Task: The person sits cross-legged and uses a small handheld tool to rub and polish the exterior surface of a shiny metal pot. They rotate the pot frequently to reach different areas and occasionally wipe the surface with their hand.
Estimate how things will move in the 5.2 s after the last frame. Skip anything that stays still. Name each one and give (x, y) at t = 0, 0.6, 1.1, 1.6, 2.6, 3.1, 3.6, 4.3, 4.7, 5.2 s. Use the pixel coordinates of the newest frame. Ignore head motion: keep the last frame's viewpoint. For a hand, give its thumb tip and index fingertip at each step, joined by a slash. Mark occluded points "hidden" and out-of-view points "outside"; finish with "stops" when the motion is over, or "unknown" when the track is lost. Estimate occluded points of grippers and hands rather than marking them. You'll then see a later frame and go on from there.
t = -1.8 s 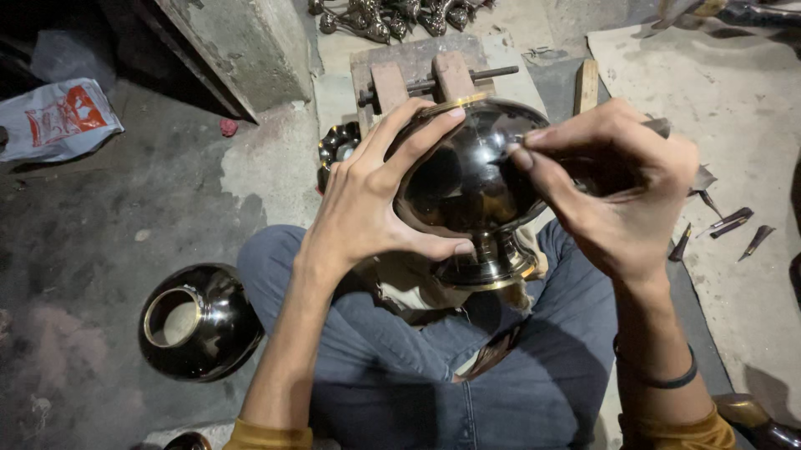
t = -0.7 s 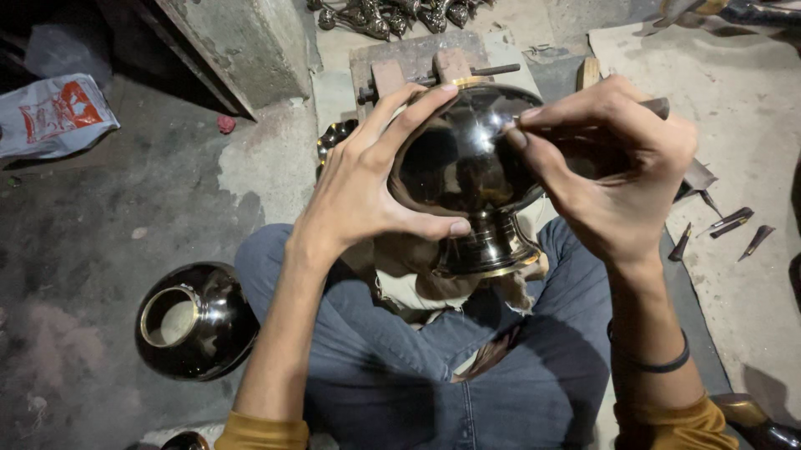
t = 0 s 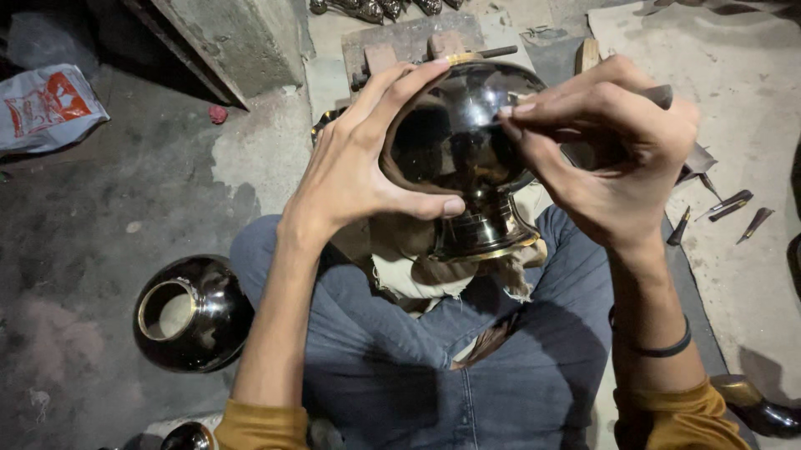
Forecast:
shiny black metal pot with pedestal foot: (466, 144) (469, 132) (466, 124) (465, 123) (466, 114) (464, 109) (465, 107) (459, 104) (458, 128) (460, 183)
thin dark metal hand tool: (586, 105) (578, 109) (573, 107) (568, 110) (566, 109) (563, 115) (561, 125) (551, 141) (604, 185) (584, 197)
left hand: (452, 212)/(436, 67) (453, 194)/(437, 49) (449, 185)/(429, 49) (447, 180)/(430, 39) (443, 166)/(428, 30) (443, 158)/(427, 33) (442, 156)/(427, 24) (433, 151)/(420, 20) (429, 189)/(416, 46) (419, 263)/(428, 120)
right hand: (513, 124)/(528, 105) (516, 131)/(529, 111) (517, 127)/(527, 113) (512, 129)/(523, 110) (504, 115)/(517, 101) (505, 128)/(521, 113) (502, 136)/(517, 122) (497, 159)/(504, 142) (606, 135)/(597, 135) (539, 206)/(554, 137)

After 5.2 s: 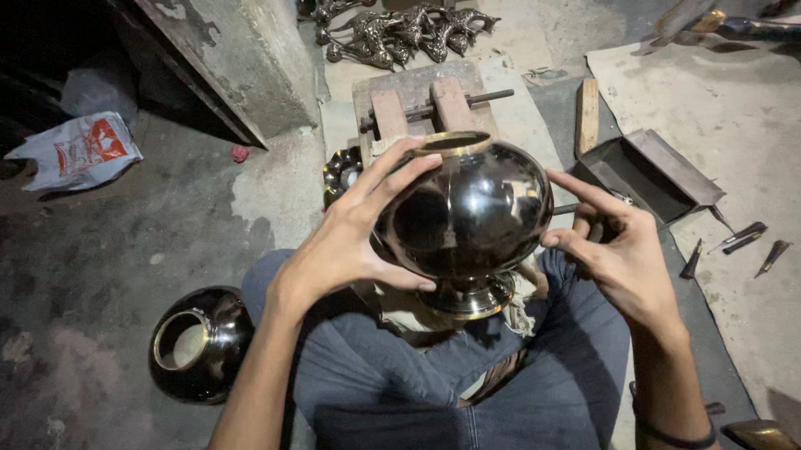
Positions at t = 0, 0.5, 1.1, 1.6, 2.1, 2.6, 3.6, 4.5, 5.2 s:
shiny black metal pot with pedestal foot: (463, 217) (476, 223) (463, 226) (477, 236) (476, 251) (473, 254) (474, 249) (467, 249) (457, 235)
thin dark metal hand tool: (586, 231) (579, 243) (564, 189) (570, 196) (576, 226) (561, 250) (574, 238) (566, 232) (559, 226)
left hand: (424, 295)/(430, 160) (469, 306)/(449, 154) (403, 294)/(426, 163) (453, 331)/(434, 155) (431, 339)/(455, 214) (422, 348)/(456, 233) (458, 345)/(461, 225) (452, 337)/(449, 218) (437, 319)/(432, 188)
right hand: (542, 240)/(553, 173) (533, 252)/(540, 184) (563, 209)/(573, 149) (546, 198)/(565, 168) (550, 234)/(575, 200) (536, 257)/(555, 221) (524, 249)/(535, 231) (514, 250)/(523, 234) (504, 241)/(515, 225)

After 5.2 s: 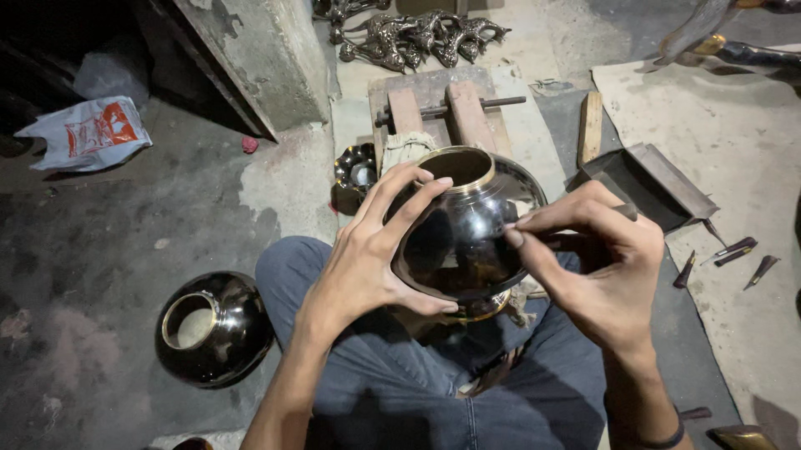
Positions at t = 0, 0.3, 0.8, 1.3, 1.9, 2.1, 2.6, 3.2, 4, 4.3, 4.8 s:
shiny black metal pot with pedestal foot: (467, 230) (470, 229) (470, 228) (473, 226) (480, 217) (478, 216) (476, 209) (474, 202) (471, 193) (472, 189) (472, 182)
thin dark metal hand tool: (567, 224) (563, 210) (561, 208) (566, 211) (579, 197) (575, 196) (573, 179) (569, 176) (564, 172) (563, 172) (563, 164)
left hand: (442, 312)/(446, 183) (443, 311)/(450, 178) (443, 307)/(449, 176) (444, 301)/(451, 171) (452, 286)/(461, 153) (448, 284)/(458, 151) (447, 273)/(456, 138) (445, 261)/(452, 130) (445, 244)/(450, 114) (443, 237)/(450, 111) (442, 227)/(448, 106)
right hand: (513, 237)/(525, 222) (516, 218)/(527, 197) (514, 224)/(520, 207) (516, 225)/(526, 209) (527, 207)/(539, 192) (526, 202)/(538, 187) (524, 190)/(533, 171) (522, 187)/(529, 171) (518, 177)/(529, 161) (520, 183)/(530, 167) (519, 173)/(525, 156)

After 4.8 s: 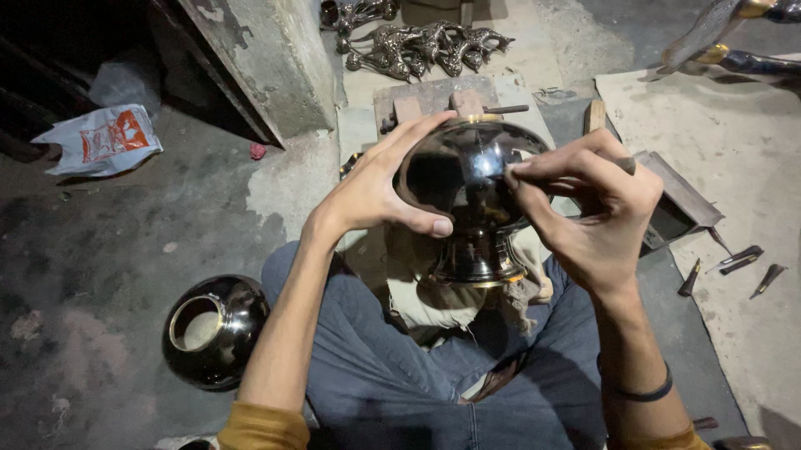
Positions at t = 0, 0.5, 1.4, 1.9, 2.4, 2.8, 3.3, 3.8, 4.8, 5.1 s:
shiny black metal pot with pedestal foot: (474, 189) (475, 179) (473, 171) (474, 164) (476, 159) (473, 159) (473, 159) (472, 156) stops
thin dark metal hand tool: (563, 171) (559, 166) (557, 158) (556, 152) (557, 150) (552, 146) (551, 145) (551, 147) (546, 157) (544, 160)
left hand: (445, 233)/(451, 115) (444, 218)/(451, 104) (441, 202)/(446, 95) (441, 189)/(445, 93) (438, 182)/(447, 91) (440, 177)/(445, 86) (444, 174)/(447, 88) (440, 169)/(445, 87) (437, 164)/(448, 85) (434, 160)/(445, 83)
right hand: (519, 179)/(525, 164) (519, 170)/(525, 157) (514, 165)/(523, 150) (514, 158)/(523, 142) (514, 154)/(522, 138) (513, 147)/(523, 131) (511, 150)/(520, 132) (512, 153)/(520, 137) (508, 163)/(517, 146) (506, 168)/(515, 152)

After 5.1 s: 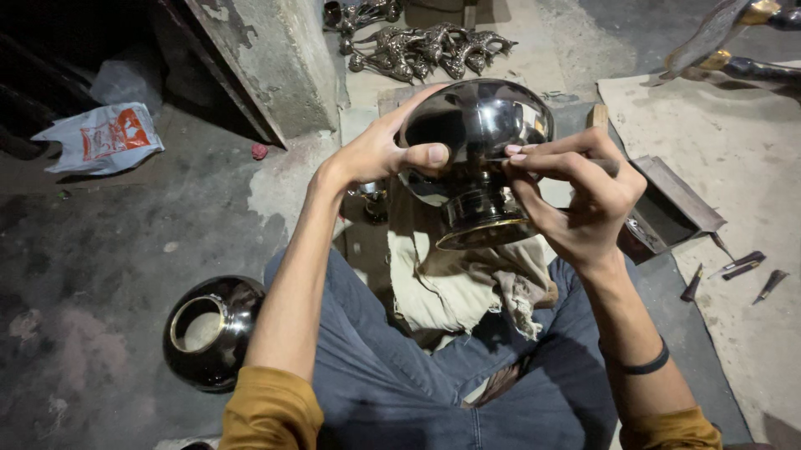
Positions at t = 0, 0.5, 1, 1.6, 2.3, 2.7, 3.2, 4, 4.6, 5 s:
shiny black metal pot with pedestal foot: (478, 154) (477, 152) (476, 151) (476, 152) (475, 150) (474, 150) (475, 152) (483, 182) (479, 177) (477, 189)
thin dark metal hand tool: (551, 164) (549, 168) (548, 165) (545, 168) (545, 164) (544, 167) (624, 230) (572, 310) (667, 405) (599, 316)
left hand: (440, 162)/(451, 85) (443, 157)/(452, 86) (436, 156)/(447, 85) (434, 156)/(444, 86) (430, 153)/(436, 82) (430, 152)/(435, 85) (424, 161)/(431, 85) (482, 143)/(483, 87) (413, 130)/(446, 107) (406, 144)/(433, 124)
right hand: (513, 171)/(522, 156) (511, 172)/(519, 158) (509, 174)/(514, 159) (510, 173)/(518, 162) (510, 168)/(518, 153) (507, 174)/(511, 162) (629, 184)/(611, 188) (539, 279)/(532, 258) (604, 358)/(616, 349) (553, 278)/(561, 254)

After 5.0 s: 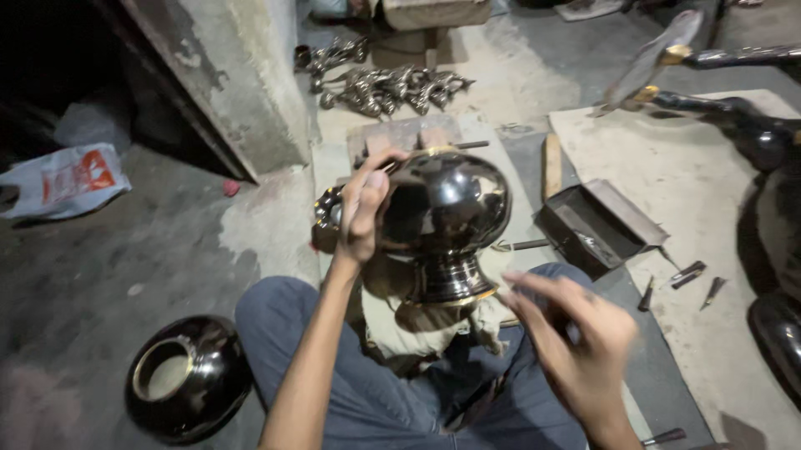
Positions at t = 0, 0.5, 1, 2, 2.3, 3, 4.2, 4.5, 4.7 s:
shiny black metal pot with pedestal foot: (446, 217) (438, 223) (435, 221) (460, 263) (461, 274) (460, 274) (453, 255) stops
thin dark metal hand tool: (563, 331) (597, 285) (627, 208) (532, 272) (540, 272) (533, 263) (520, 234) (530, 225) (530, 227)
left hand: (377, 178)/(400, 158) (372, 180)/(394, 160) (369, 181)/(392, 161) (395, 244)/(424, 213) (399, 266)/(424, 238) (402, 261)/(426, 241) (421, 247)/(428, 210) (423, 245)/(434, 207) (425, 254)/(435, 213)
right hand: (520, 298)/(525, 275) (583, 254)/(645, 185) (601, 199)/(735, 84) (529, 280)/(539, 253) (537, 279)/(551, 251) (519, 269)/(532, 256) (496, 241)/(504, 222) (490, 233)/(500, 213) (488, 234)/(494, 216)

